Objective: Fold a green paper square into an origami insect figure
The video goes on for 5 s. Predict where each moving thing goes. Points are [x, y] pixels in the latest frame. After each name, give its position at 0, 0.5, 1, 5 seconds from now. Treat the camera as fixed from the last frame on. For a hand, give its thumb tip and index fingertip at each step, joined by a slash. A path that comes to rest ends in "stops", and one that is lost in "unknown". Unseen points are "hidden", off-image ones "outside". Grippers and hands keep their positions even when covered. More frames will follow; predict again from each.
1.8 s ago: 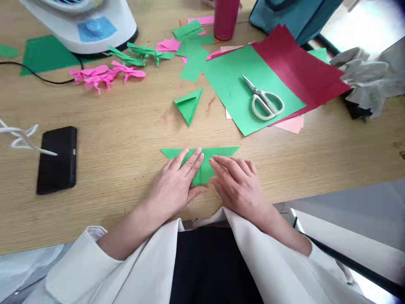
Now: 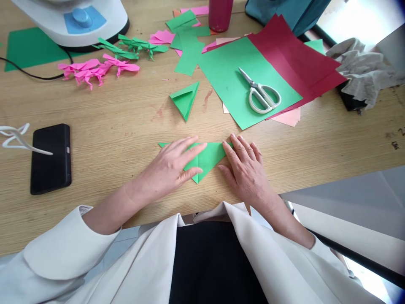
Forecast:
green paper folded into a triangle: [199, 160] [197, 162] [195, 168] [183, 163]
left hand: [201, 169]/[207, 146] [198, 156]/[198, 145] [197, 161]/[188, 165] unknown
right hand: [221, 166]/[222, 144] [225, 155]/[225, 138] [217, 159]/[214, 156] [201, 144]/[201, 128]

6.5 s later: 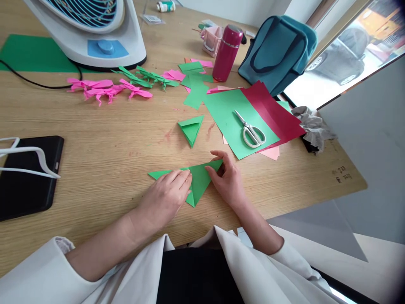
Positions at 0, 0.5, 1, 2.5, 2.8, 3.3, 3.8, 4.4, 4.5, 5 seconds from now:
left hand: [187, 187]/[191, 177] [187, 180]/[188, 171] [183, 178]/[189, 171] [184, 182]/[192, 173] [180, 184]/[192, 176] [183, 183]/[195, 173] stops
right hand: [209, 168]/[211, 154] [211, 168]/[216, 151] [208, 171]/[208, 168] [212, 179]/[195, 171] [209, 182]/[193, 177] [209, 186]/[194, 181] [210, 187]/[196, 180] [210, 199]/[198, 194] stops

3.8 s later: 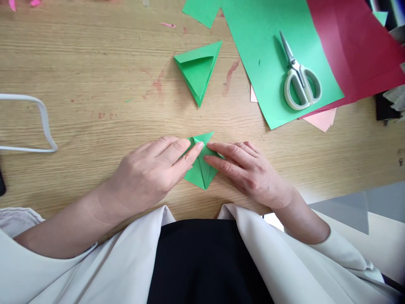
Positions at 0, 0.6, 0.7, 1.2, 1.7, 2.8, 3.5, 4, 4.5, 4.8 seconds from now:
right hand: [225, 171]/[204, 160] [224, 186]/[207, 178] [224, 186]/[208, 178] [223, 188]/[207, 179] [223, 190]/[207, 179] [222, 193]/[207, 180] [225, 186]/[207, 176] [225, 187]/[206, 175] [226, 185]/[205, 175] [226, 182]/[206, 175]

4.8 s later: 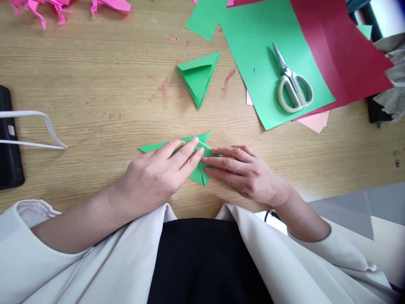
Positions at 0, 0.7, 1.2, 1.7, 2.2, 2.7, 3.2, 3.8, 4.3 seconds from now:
left hand: [183, 164]/[204, 152] [189, 167]/[203, 152] [185, 167]/[204, 152] [187, 170]/[205, 156] [188, 168]/[200, 156] [189, 167]/[198, 156] [188, 168]/[199, 155] [192, 171]/[198, 158] [192, 175]/[201, 164]
right hand: [223, 178]/[205, 171] [221, 178]/[203, 171] [221, 179]/[204, 172] [220, 180]/[203, 173] [220, 171]/[202, 160] [221, 160]/[200, 156] [233, 168]/[216, 163] [239, 175]/[224, 170] [221, 170]/[202, 164]

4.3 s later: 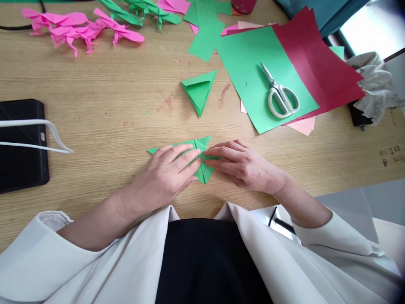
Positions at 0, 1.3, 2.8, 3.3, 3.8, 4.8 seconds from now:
left hand: [194, 174]/[202, 165] [190, 152]/[184, 130] [186, 137]/[183, 143] [189, 144]/[193, 141] [191, 144]/[194, 140] [194, 155]/[198, 141]
right hand: [219, 170]/[203, 165] [215, 164]/[201, 159] [212, 156]/[201, 148] stops

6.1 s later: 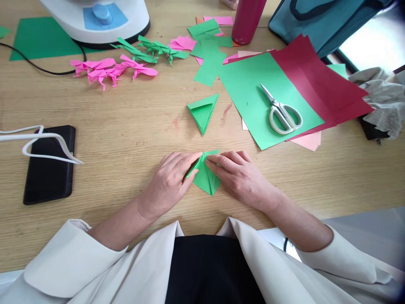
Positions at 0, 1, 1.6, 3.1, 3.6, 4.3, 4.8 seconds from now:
left hand: [196, 169]/[205, 156] [199, 165]/[203, 156] [195, 171]/[206, 163] [198, 186]/[209, 174] [198, 189]/[213, 181] [200, 194]/[214, 187] [200, 193]/[214, 188]
right hand: [218, 174]/[204, 164] [211, 172]/[204, 159] [213, 172]/[207, 162] [216, 171]/[210, 167] [216, 172]/[210, 166] [215, 171]/[210, 167] [216, 177]/[211, 174]

